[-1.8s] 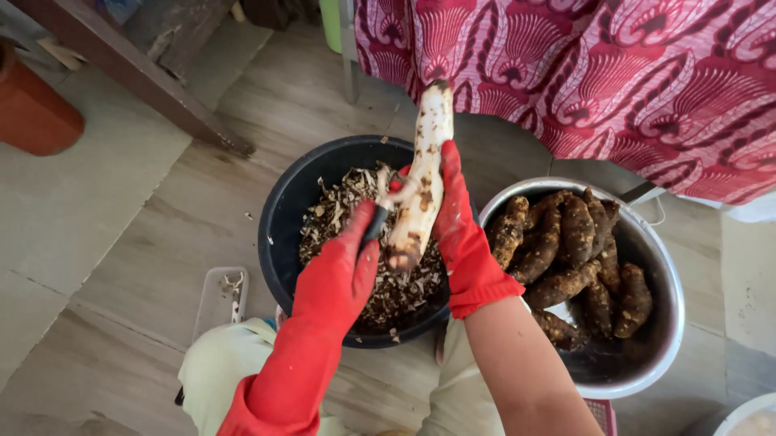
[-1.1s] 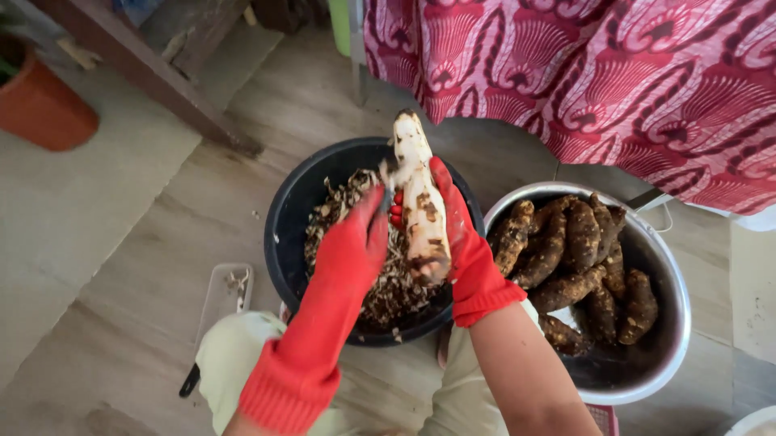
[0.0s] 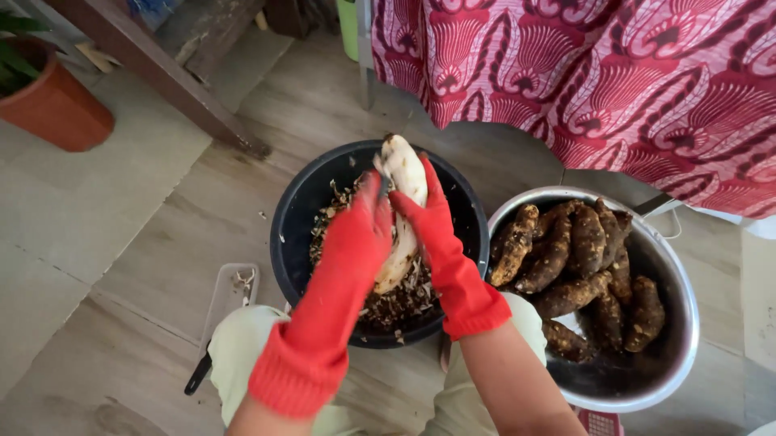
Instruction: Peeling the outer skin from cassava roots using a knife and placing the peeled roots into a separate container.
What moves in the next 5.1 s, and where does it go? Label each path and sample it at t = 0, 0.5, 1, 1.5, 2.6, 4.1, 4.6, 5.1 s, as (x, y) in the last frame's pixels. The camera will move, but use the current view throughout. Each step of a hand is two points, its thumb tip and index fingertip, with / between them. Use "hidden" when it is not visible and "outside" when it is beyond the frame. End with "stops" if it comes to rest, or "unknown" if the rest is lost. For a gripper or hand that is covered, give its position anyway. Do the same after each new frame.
long peeled cassava root: (406, 218) (405, 208) (413, 203) (436, 195) (451, 191) (400, 230) (409, 221) (394, 228)
black-handled peeler: (383, 185) (385, 192) (363, 163) (405, 248) (348, 199) (356, 173) (366, 206) (365, 180)
left hand: (387, 200)/(379, 171) (393, 203)/(383, 176) (359, 173)/(353, 163) (394, 266)/(404, 229) (351, 212)/(340, 202) (357, 190)/(350, 165) (361, 221)/(361, 198) (356, 197)/(358, 180)
right hand: (377, 195)/(414, 156) (388, 203)/(427, 161) (387, 202)/(426, 160) (456, 160)/(419, 178) (489, 158)/(457, 158) (384, 213)/(392, 195) (395, 206)/(392, 207) (386, 191)/(396, 181)

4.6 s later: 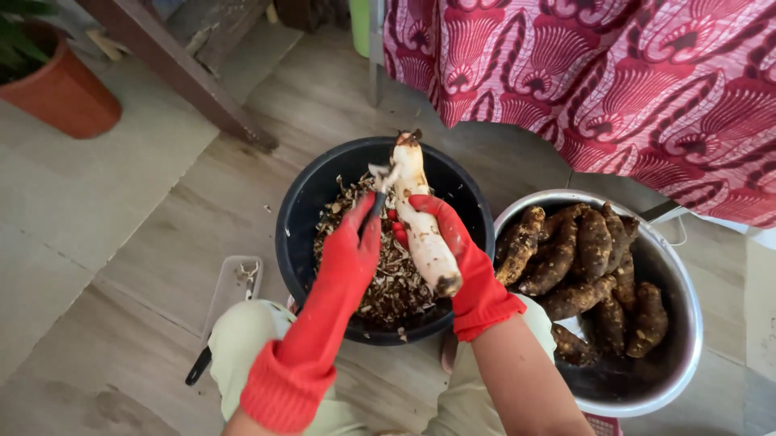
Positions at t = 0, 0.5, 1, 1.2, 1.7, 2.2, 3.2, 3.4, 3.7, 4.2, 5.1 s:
long peeled cassava root: (418, 218) (404, 224) (414, 208) (422, 200) (418, 193) (418, 191) (468, 217) (467, 219) (454, 224) (445, 187) (435, 191)
black-handled peeler: (378, 201) (378, 175) (397, 198) (403, 199) (394, 186) (379, 184) (394, 286) stops
yellow-handled peeling knife: (358, 284) (358, 284) (358, 284) (358, 284) (358, 284) (358, 284) (353, 273) (350, 268) (350, 226) (384, 155) (390, 160)
left hand: (372, 216)/(371, 193) (368, 192)/(369, 175) (394, 212)/(393, 184) (402, 216)/(400, 187) (395, 200)/(387, 180) (377, 195)/(374, 179) (366, 297)/(352, 299) (360, 286)/(344, 282) (361, 243)/(347, 230) (404, 200)/(418, 164) (414, 194)/(414, 165)
right hand: (406, 203)/(402, 204) (398, 187)/(407, 178) (386, 215)/(417, 179) (386, 208)/(425, 175) (399, 213)/(428, 171) (409, 214)/(429, 166) (435, 223)/(473, 192) (434, 222)/(470, 193) (432, 224)/(455, 190) (422, 198)/(443, 160) (416, 207)/(429, 170)

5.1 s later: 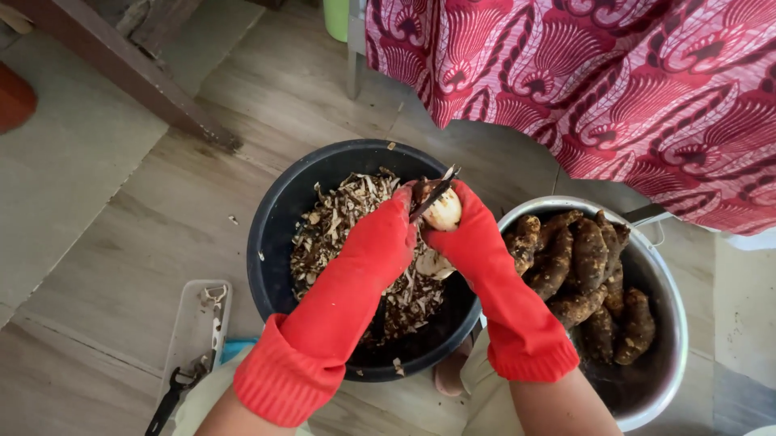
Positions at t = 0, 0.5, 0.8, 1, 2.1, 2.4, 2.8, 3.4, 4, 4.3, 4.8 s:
long peeled cassava root: (439, 220) (434, 225) (434, 221) (433, 219) (429, 250) (434, 236) (425, 259) (428, 251) (431, 204) (436, 200) (440, 198)
yellow-handled peeling knife: (410, 220) (408, 219) (412, 216) (406, 205) (417, 231) (414, 212) (415, 232) (415, 212) (400, 247) (407, 237) (415, 226)
left hand: (413, 222)/(411, 185) (415, 217)/(406, 182) (413, 205)/(394, 179) (412, 209)/(409, 191) (453, 234)/(425, 167) (442, 203)/(424, 173) (454, 230)/(434, 164) (431, 195)/(435, 183) (441, 254)/(403, 190) (441, 241)/(414, 183) (443, 227)/(416, 185)
right hand: (417, 240)/(431, 195) (405, 246)/(416, 200) (411, 244)/(415, 198) (414, 241)/(420, 189) (400, 258)/(410, 201) (407, 244)/(421, 190) (403, 250)/(407, 193) (411, 258)/(413, 207) (423, 220)/(431, 174) (432, 208)/(440, 170) (437, 205)/(438, 169)

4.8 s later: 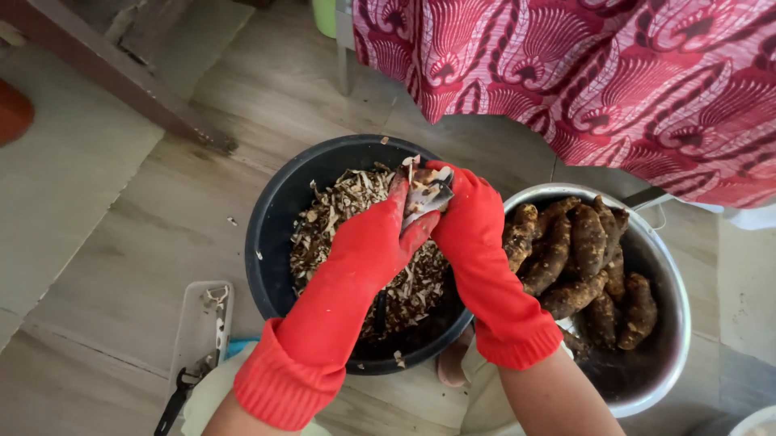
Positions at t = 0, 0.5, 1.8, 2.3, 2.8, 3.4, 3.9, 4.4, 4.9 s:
long peeled cassava root: (428, 191) (416, 199) (485, 269) (493, 282) (494, 285) (499, 290) (498, 292) (490, 297) (486, 294)
yellow-handled peeling knife: (400, 220) (384, 227) (366, 227) (358, 231) (361, 234) (358, 225) (357, 221) (363, 231) (372, 230)
left hand: (429, 220)/(402, 179) (416, 227)/(391, 189) (407, 233)/(388, 155) (396, 227)/(393, 165) (396, 237)/(385, 165) (391, 225)/(399, 168) (395, 218)/(400, 176) (393, 211)/(413, 173) (398, 212)/(425, 165)
right hand: (425, 198)/(424, 162) (402, 199)/(407, 180) (479, 219)/(440, 174) (448, 196)/(403, 229) (451, 205)/(410, 224) (440, 199)/(403, 243) (450, 205)/(398, 217) (459, 211)/(425, 244) (454, 204)/(439, 259)

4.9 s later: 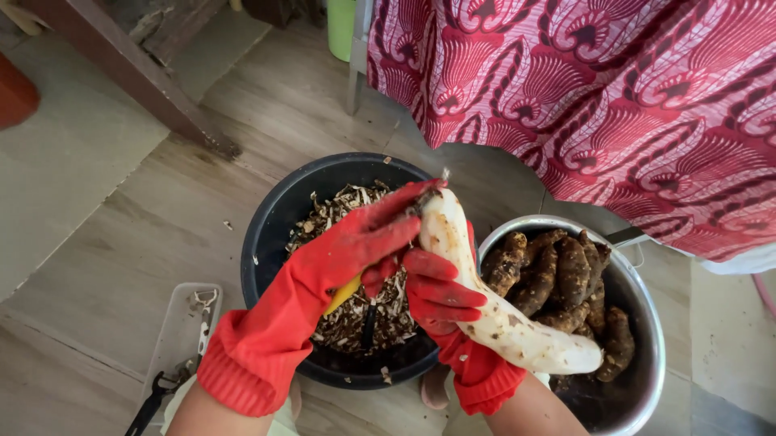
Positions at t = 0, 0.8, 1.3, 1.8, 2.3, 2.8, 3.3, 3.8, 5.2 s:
long peeled cassava root: (487, 310) (459, 262) (448, 266) (436, 261) (429, 275) (429, 268) (441, 257) (456, 241) (487, 204)
yellow-handled peeling knife: (388, 240) (395, 265) (391, 256) (394, 281) (405, 273) (405, 251) (403, 270) (379, 239) (400, 246)
left hand: (417, 225)/(440, 185) (436, 271)/(420, 222) (420, 262)/(402, 221) (425, 292)/(411, 250) (433, 281)/(411, 248) (430, 248)/(415, 229) (426, 281)/(417, 250) (410, 232)/(398, 232) (428, 245)/(409, 186)
right hand: (463, 224)/(446, 273) (483, 183)/(429, 198) (457, 190)/(412, 208) (430, 192)/(432, 172) (435, 196)/(411, 210) (440, 202)/(409, 210) (444, 186)/(434, 181) (497, 168)/(458, 183) (489, 190)/(481, 189)

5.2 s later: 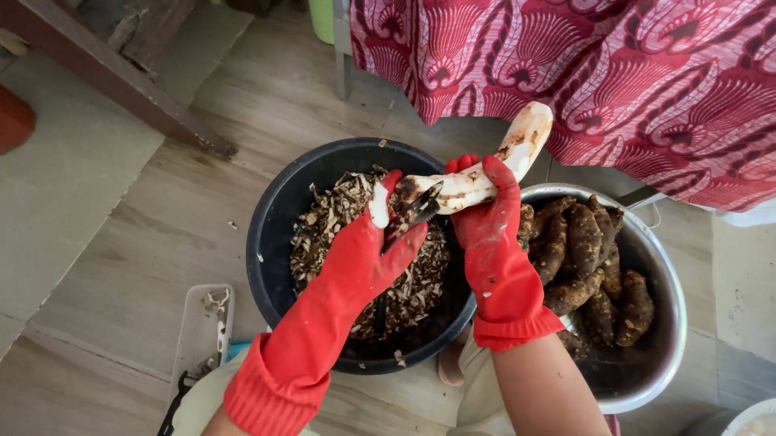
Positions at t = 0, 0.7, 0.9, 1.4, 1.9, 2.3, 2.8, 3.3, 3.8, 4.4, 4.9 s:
long peeled cassava root: (485, 177) (541, 168) (541, 161) (511, 165) (489, 172) (445, 186) (434, 196) (456, 190) (512, 175) (519, 172) (518, 172)
yellow-handled peeling knife: (395, 230) (399, 230) (397, 233) (393, 227) (389, 231) (402, 222) (407, 226) (401, 219) (391, 209) (405, 223) (400, 216)
left hand: (422, 226)/(399, 167) (410, 178)/(418, 182) (404, 175)/(414, 195) (410, 194)/(407, 180) (391, 171)/(406, 192) (432, 220)/(399, 156) (438, 230)/(420, 161) (425, 217)/(392, 161) (419, 200)/(387, 165) (431, 208)/(387, 169) (425, 200)/(392, 167)
right hand: (486, 162)/(479, 162) (495, 173)/(521, 150) (476, 179)/(507, 150) (495, 162)/(492, 154) (488, 158)/(480, 156) (462, 174)/(444, 172) (417, 213)/(446, 183) (462, 167)/(442, 168) (470, 174)/(496, 151) (450, 179)/(491, 150) (450, 178)/(494, 151)

